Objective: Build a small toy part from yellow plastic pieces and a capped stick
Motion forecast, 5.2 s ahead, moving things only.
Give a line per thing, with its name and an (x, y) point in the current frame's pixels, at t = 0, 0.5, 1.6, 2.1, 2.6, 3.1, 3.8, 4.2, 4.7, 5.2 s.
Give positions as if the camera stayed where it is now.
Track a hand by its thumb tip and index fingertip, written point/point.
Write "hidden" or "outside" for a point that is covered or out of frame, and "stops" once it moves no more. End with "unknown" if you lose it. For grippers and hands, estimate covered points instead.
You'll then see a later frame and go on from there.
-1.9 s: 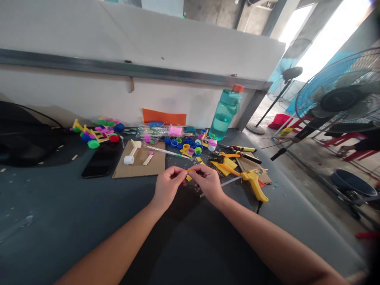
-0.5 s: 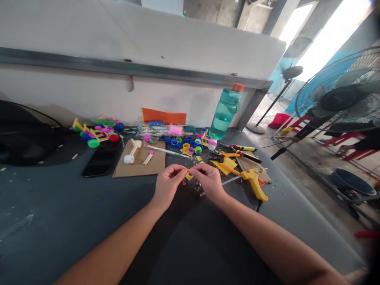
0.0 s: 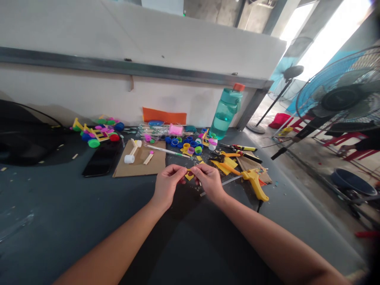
small yellow plastic piece: (189, 169) (189, 168) (188, 170) (185, 166) (178, 161) (181, 164) (186, 168) stops
yellow hot glue gun: (254, 180) (254, 180) (254, 180) (254, 180) (235, 179) (212, 179) (203, 183) (204, 182) (205, 182) (207, 181)
left hand: (187, 169)/(186, 172) (185, 168)/(184, 172) (184, 168)/(184, 170) (181, 165)/(181, 166) (174, 162)/(173, 162) (177, 165)/(177, 166) (183, 169)/(183, 170) stops
right hand: (192, 167)/(190, 174) (199, 162)/(191, 169) (191, 171)/(190, 170) (206, 158)/(208, 147) unknown

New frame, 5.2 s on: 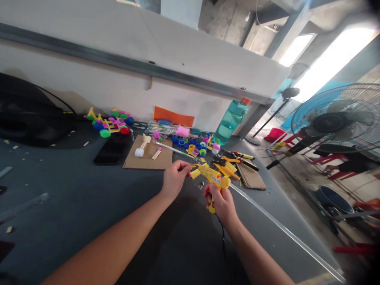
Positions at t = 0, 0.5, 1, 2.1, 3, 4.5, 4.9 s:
small yellow plastic piece: (194, 165) (195, 166) (194, 165) (195, 165) (192, 160) (205, 175) (204, 176)
yellow hot glue gun: (214, 179) (211, 180) (214, 179) (217, 178) (242, 172) (254, 182) (254, 182)
left hand: (191, 166)/(190, 168) (191, 166)/(190, 168) (191, 166)/(191, 168) (191, 165)/(190, 167) (188, 162)/(186, 162) (204, 177)/(201, 173) (203, 177)/(201, 178)
right hand: (210, 183)/(205, 195) (206, 185)/(202, 197) (209, 184)/(205, 196) (213, 182)/(208, 191) (234, 176)/(236, 177) (206, 176)/(205, 179) (204, 178)/(203, 179)

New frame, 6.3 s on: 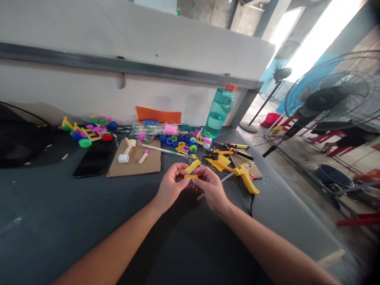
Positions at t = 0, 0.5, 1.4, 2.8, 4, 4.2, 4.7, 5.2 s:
left hand: (192, 179)/(188, 168) (190, 177)/(188, 167) (189, 176)/(190, 169) (191, 176)/(190, 178) (190, 178)/(188, 168) stops

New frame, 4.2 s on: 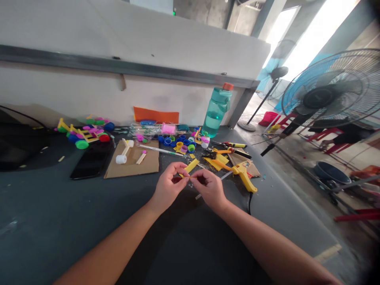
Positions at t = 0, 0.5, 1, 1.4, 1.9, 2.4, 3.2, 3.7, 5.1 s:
left hand: (188, 177)/(186, 167) (187, 176)/(184, 166) (188, 177)/(185, 166) (191, 179)/(190, 176) (189, 177)/(189, 178) (187, 176)/(187, 177) (184, 170)/(186, 170) (191, 174)/(193, 175) (194, 179)/(195, 181)

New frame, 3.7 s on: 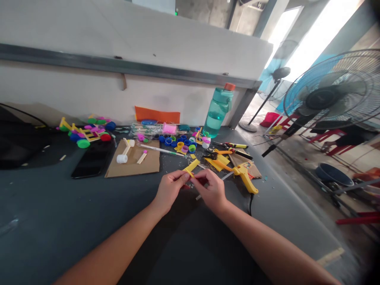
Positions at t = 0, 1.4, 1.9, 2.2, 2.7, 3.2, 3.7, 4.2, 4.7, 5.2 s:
small yellow plastic piece: (189, 173) (193, 178) (192, 173) (185, 167) (183, 166) stops
yellow hot glue gun: (244, 175) (244, 175) (244, 175) (244, 175) (248, 173) (196, 182) (196, 182) (197, 182) stops
left hand: (191, 174)/(193, 175) (195, 179)/(195, 181) (193, 177)/(192, 177) (185, 172)/(184, 169) (182, 170)/(182, 169) (181, 168)/(180, 170) stops
right hand: (194, 179)/(195, 180) (196, 175)/(193, 175) (199, 170)/(195, 169) (237, 160)/(244, 156) (243, 175)/(247, 179) (196, 185)/(193, 188) (196, 188)/(193, 191) (197, 188)/(193, 193) stops

